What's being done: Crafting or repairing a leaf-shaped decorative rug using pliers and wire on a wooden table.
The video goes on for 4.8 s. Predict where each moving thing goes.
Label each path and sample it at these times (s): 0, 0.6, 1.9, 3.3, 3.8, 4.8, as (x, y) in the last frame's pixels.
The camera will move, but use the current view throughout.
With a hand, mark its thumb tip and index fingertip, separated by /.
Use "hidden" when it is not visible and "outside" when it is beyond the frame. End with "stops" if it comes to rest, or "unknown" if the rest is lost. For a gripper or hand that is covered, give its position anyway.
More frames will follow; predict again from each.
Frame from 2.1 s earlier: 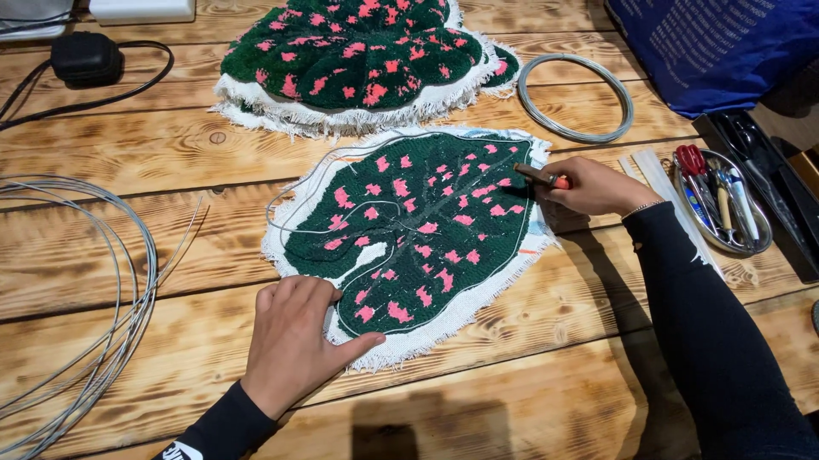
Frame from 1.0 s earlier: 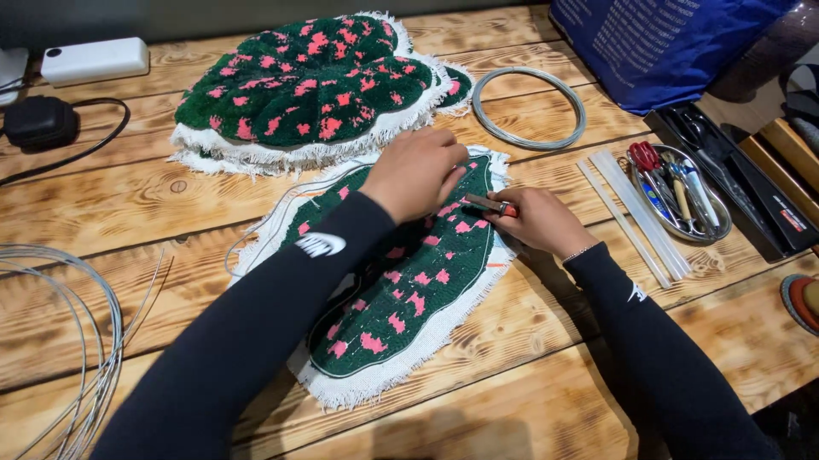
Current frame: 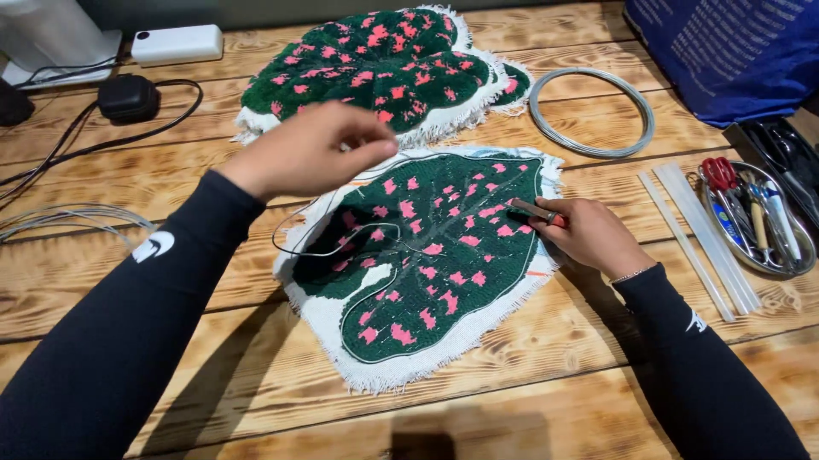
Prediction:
left hand: (393, 151)/(391, 149) (364, 216)/(312, 202) (288, 218)/(300, 226) (278, 236)/(295, 228) (264, 236)/(284, 225) (272, 208)/(297, 223)
right hand: (537, 227)/(540, 203) (534, 224)/(536, 202) (561, 224)/(567, 209) (564, 119)/(544, 124) (563, 130)/(535, 131) (562, 137)/(535, 141)

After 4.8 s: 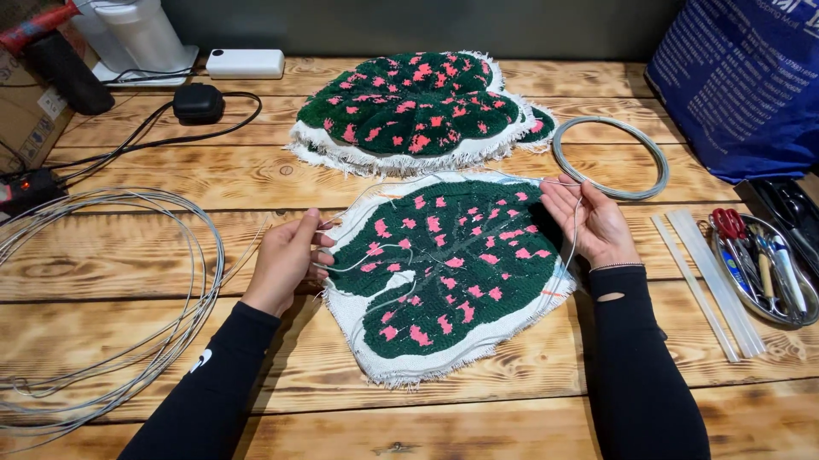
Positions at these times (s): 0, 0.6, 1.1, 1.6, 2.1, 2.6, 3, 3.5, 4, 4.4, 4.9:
left hand: (312, 211)/(330, 228) (302, 195)/(325, 204) (329, 241)/(316, 227) (366, 288)/(344, 241) (356, 272)/(334, 242) (367, 281)/(335, 237) (364, 281)/(359, 272) (366, 284)/(354, 281) (366, 293)/(350, 268) (371, 296)/(350, 245) (375, 287)/(349, 247)
right hand: (587, 177)/(561, 177) (581, 181)/(560, 175) (581, 174)/(557, 178) (536, 171)/(536, 163) (414, 245)/(396, 248) (412, 258)/(396, 254) (407, 261)/(393, 253) (412, 268)/(391, 263) (412, 274)/(396, 265) (421, 272)/(411, 269) (428, 265)/(409, 261)

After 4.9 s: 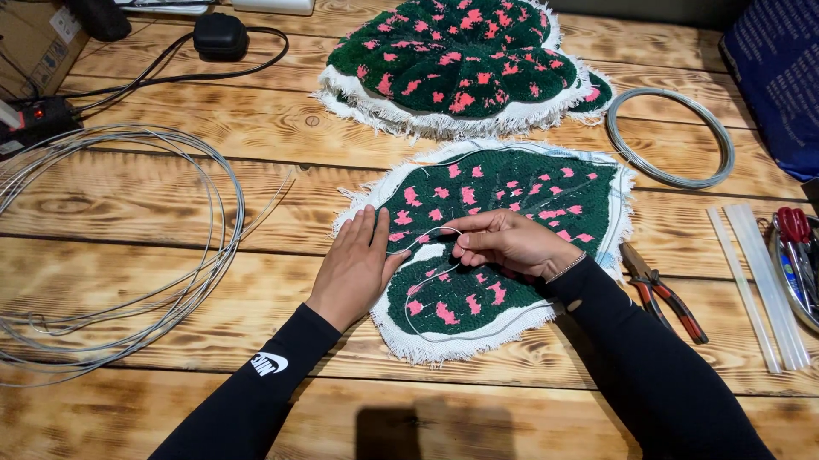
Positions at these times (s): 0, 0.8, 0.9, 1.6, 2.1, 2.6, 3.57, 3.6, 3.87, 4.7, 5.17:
left hand: (406, 254)/(382, 211) (402, 256)/(371, 207) (402, 257)/(371, 209) (408, 257)/(375, 209) (399, 254)/(364, 203) (374, 256)/(363, 255) (400, 289)/(389, 296) (400, 289)/(389, 296) (399, 284)/(386, 291) (403, 291)/(396, 290) (406, 287)/(397, 288)
right hand: (464, 237)/(443, 230) (455, 263)/(443, 244) (455, 264)/(440, 241) (459, 269)/(439, 241) (494, 250)/(480, 225) (557, 304)/(551, 283) (549, 312)/(546, 300) (549, 312)/(545, 299) (555, 309)/(549, 294) (579, 292)/(581, 282) (587, 292)/(588, 272)

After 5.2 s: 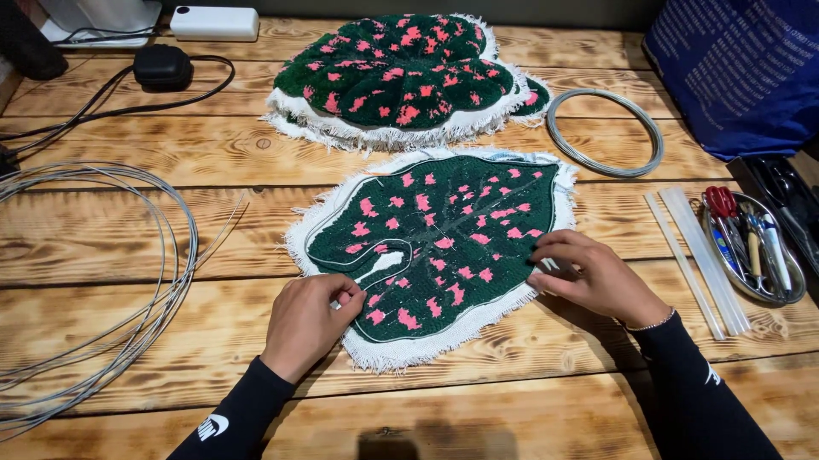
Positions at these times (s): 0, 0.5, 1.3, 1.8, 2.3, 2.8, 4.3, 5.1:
left hand: (361, 295)/(354, 297) (360, 295)/(353, 297) (388, 280)/(374, 273) (427, 346)/(417, 333) (424, 338)/(427, 329) (416, 339)/(435, 323) (464, 322)/(477, 304) (472, 313)/(472, 300)
right hand: (533, 283)/(533, 264) (541, 264)/(550, 212) (538, 268)/(551, 213) (546, 264)/(546, 222) (539, 271)/(550, 228) (530, 276)/(548, 223) (522, 287)/(537, 211) (506, 301)/(522, 209)

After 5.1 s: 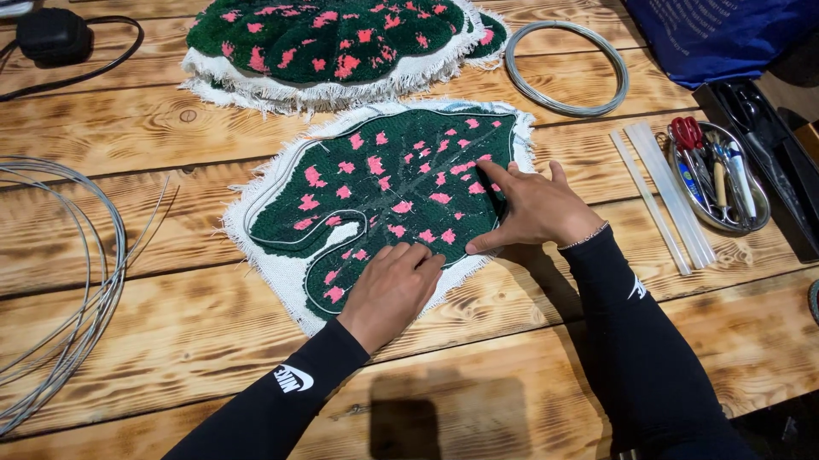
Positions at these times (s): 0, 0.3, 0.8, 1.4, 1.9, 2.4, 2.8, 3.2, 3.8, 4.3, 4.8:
left hand: (437, 277)/(437, 264) (426, 279)/(435, 265) (420, 285)/(429, 269) (438, 273)/(437, 259) (450, 270)/(445, 270) (459, 264)/(465, 252) (466, 259)/(472, 255) (464, 260)/(471, 249) (465, 264)/(467, 260) (463, 260)/(469, 259) (465, 260)/(465, 251)
right hand: (473, 260)/(483, 162) (474, 261)/(484, 161) (473, 257)/(485, 160) (471, 257)/(484, 160) (489, 223)/(491, 156) (485, 242)/(492, 155) (485, 243)/(493, 156) (497, 256)/(490, 157) (489, 245)/(494, 156) (487, 247)/(492, 156) (493, 249)/(494, 158)

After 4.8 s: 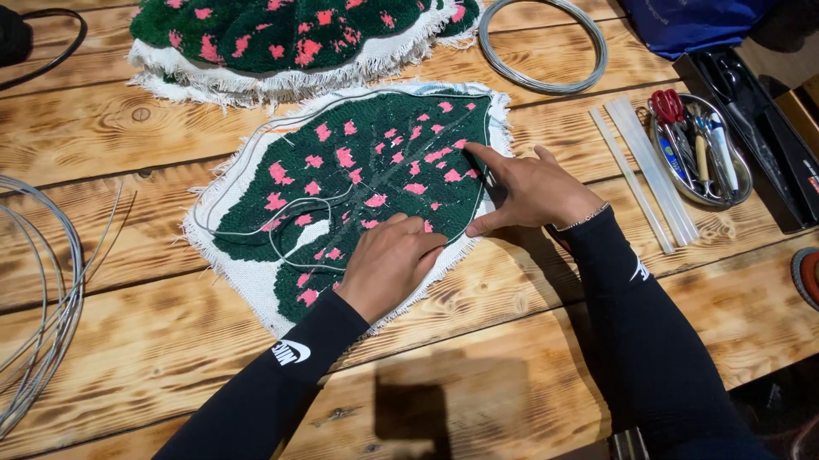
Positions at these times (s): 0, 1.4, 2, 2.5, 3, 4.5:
left hand: (440, 254)/(440, 244) (437, 253)/(436, 243) (448, 256)/(446, 239) (434, 256)/(429, 248) (425, 257)/(417, 257) (391, 285)/(395, 274)
right hand: (470, 240)/(469, 143) (460, 247)/(479, 157) (476, 240)/(481, 155) (463, 248)/(480, 158) (453, 256)/(482, 156) (441, 263)/(478, 158)

